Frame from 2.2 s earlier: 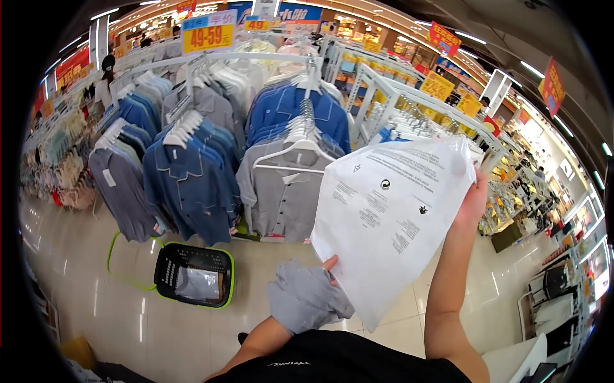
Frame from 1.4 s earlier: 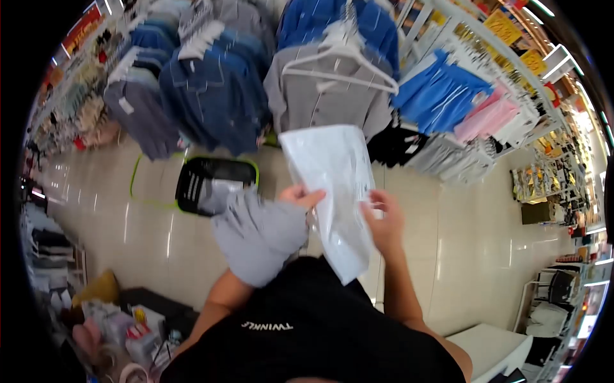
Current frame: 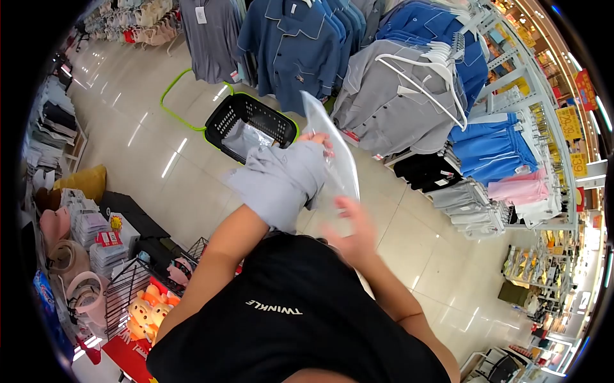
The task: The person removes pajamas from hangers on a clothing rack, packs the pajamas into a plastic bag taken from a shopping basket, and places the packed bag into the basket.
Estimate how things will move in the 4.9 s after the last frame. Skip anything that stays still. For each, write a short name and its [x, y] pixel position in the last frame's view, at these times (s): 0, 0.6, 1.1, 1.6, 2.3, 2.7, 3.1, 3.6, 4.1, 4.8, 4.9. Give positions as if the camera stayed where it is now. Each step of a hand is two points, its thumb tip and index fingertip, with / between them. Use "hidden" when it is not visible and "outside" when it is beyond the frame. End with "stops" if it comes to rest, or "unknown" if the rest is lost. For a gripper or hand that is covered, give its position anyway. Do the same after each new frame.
gray pajamas: [280, 182] [317, 138] [425, 177] [427, 226] [408, 213] [405, 179] [414, 141] [420, 171] [491, 232] [407, 167] [392, 164]
clear plastic bag with white backing: [333, 151] [324, 74] [312, 96] [316, 103] [325, 188] [332, 190] [345, 163] [357, 136] [343, 165] [434, 93] [432, 98]
left hand: [323, 134]/[324, 137] [349, 87]/[353, 85] [301, 82]/[299, 86] [314, 99]/[321, 92] [354, 124]/[372, 134] [407, 180]/[412, 139] [410, 144]/[407, 113] [363, 107]/[374, 118] [353, 153]/[363, 140] [398, 135]/[414, 100] [391, 126]/[425, 94]
right hand: [334, 220]/[348, 192] [362, 148]/[372, 134] [474, 162]/[472, 144] [449, 158]/[446, 140] [437, 149]/[432, 126] [442, 138]/[440, 113] [365, 191]/[417, 152] [441, 178]/[442, 166] [473, 190]/[466, 166] [418, 174]/[416, 150] [411, 174]/[411, 149]

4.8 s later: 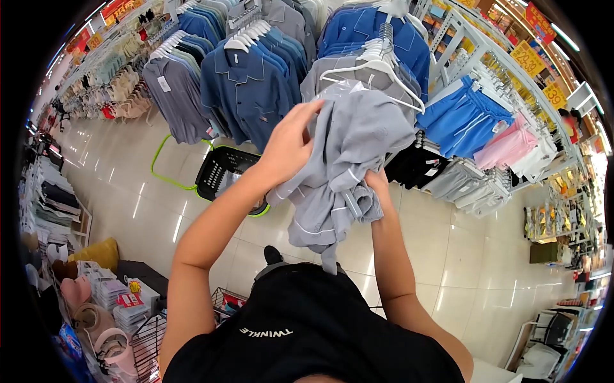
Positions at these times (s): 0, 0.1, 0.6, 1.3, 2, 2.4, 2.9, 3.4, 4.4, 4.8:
gray pajamas: [345, 165] [338, 167] [342, 164] [368, 139] [366, 94] [385, 121] [382, 138] [356, 149] [285, 225] [256, 227]
clear plastic bag with white backing: [338, 90] [332, 96] [308, 121] [354, 82] [379, 71] [391, 101] [393, 96] [366, 118] [282, 222] [257, 220]
left hand: [320, 139]/[323, 104] [306, 135]/[323, 94] [335, 196]/[365, 179] [338, 200]/[353, 186] [356, 165]/[371, 138] [319, 182]/[336, 158] [323, 170]/[322, 137] [309, 172]/[305, 145] [259, 204]/[265, 199] [245, 206]/[252, 194]
right hand: [362, 167]/[358, 146] [355, 170]/[354, 147] [339, 166]/[341, 166] [372, 124]/[365, 114] [383, 117]/[391, 103] [407, 110]/[384, 106] [388, 134]/[367, 127] [375, 88]/[352, 82] [293, 205]/[283, 211] [255, 224]/[254, 220]

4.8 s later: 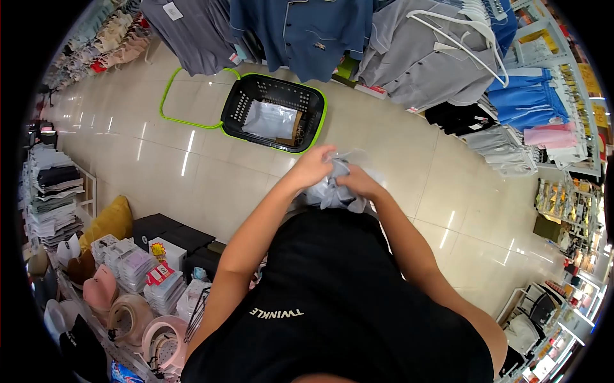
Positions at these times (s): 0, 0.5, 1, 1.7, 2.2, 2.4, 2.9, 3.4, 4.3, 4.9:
gray pajamas: [336, 187] [313, 123] [289, 122] [281, 97] [263, 100] [266, 105] [269, 103] [276, 109] [273, 121] [273, 121]
clear plastic bag with white backing: [341, 180] [309, 126] [294, 123] [281, 93] [261, 98] [265, 105] [267, 100] [277, 118] [267, 115] [267, 115]
spare white plastic bags: [270, 121] [270, 121] [270, 121] [270, 121] [270, 121] [270, 121] [270, 121] [270, 121] [261, 112] [257, 98]
left hand: [328, 164]/[333, 147] [318, 132]/[326, 111] [299, 100]/[302, 87] [234, 77]/[246, 67] [220, 92]/[221, 91] [224, 104]/[226, 100] [223, 99]/[225, 97] [244, 138]/[245, 136] [247, 109]/[245, 108] [215, 96]/[215, 90]
right hand: [337, 183]/[331, 177] [337, 97]/[330, 97] [301, 119]/[297, 121] [333, 75]/[338, 66] [297, 89]/[300, 91] [303, 103]/[305, 105] [307, 83]/[307, 83] [315, 136]/[319, 134] [307, 164]/[308, 164] [255, 72]/[254, 81]

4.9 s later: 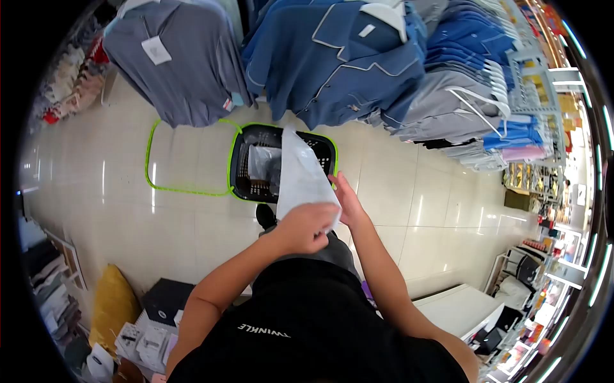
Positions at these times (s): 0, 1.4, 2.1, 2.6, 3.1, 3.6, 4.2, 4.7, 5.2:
spare white plastic bags: [305, 180] [419, 219] [325, 214] [299, 200] [341, 171] stops
black shopping basket with green handle: [280, 164] [280, 164] [280, 164] [280, 164] [280, 164] [277, 163] [310, 168] [344, 183] [397, 195]
left hand: [322, 229]/[323, 222] [405, 222]/[412, 206] [301, 212]/[306, 209] [275, 203]/[277, 203] [244, 202]/[245, 211] [201, 188]/[203, 192] [273, 225]/[273, 223] [274, 217]/[267, 196] [369, 225]/[377, 216]
right hand: [335, 176]/[322, 178] [453, 223]/[445, 213] [362, 215]/[357, 205] [327, 191]/[328, 184] [358, 208]/[359, 203] [378, 239]/[377, 238] [241, 195]/[243, 179] [309, 198]/[319, 204] [363, 245]/[373, 255]

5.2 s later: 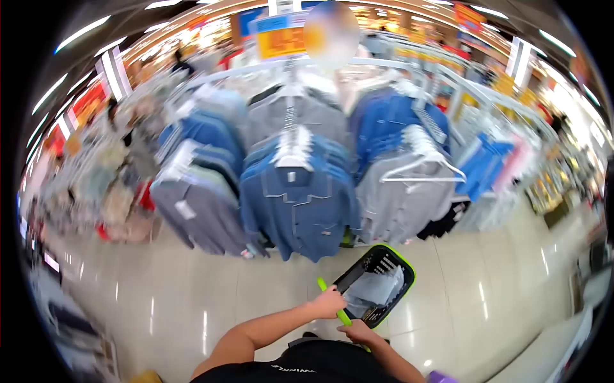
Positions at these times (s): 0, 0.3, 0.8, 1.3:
black shopping basket with green handle: [375, 285] [391, 289] [403, 295] [418, 284]
left hand: [338, 311]/[344, 303] [341, 308]/[341, 303] [358, 284]/[360, 283] [373, 280]/[375, 279]
right hand: [338, 328]/[350, 335] [339, 322]/[346, 333] [351, 298]/[352, 309] [372, 294]/[374, 303]

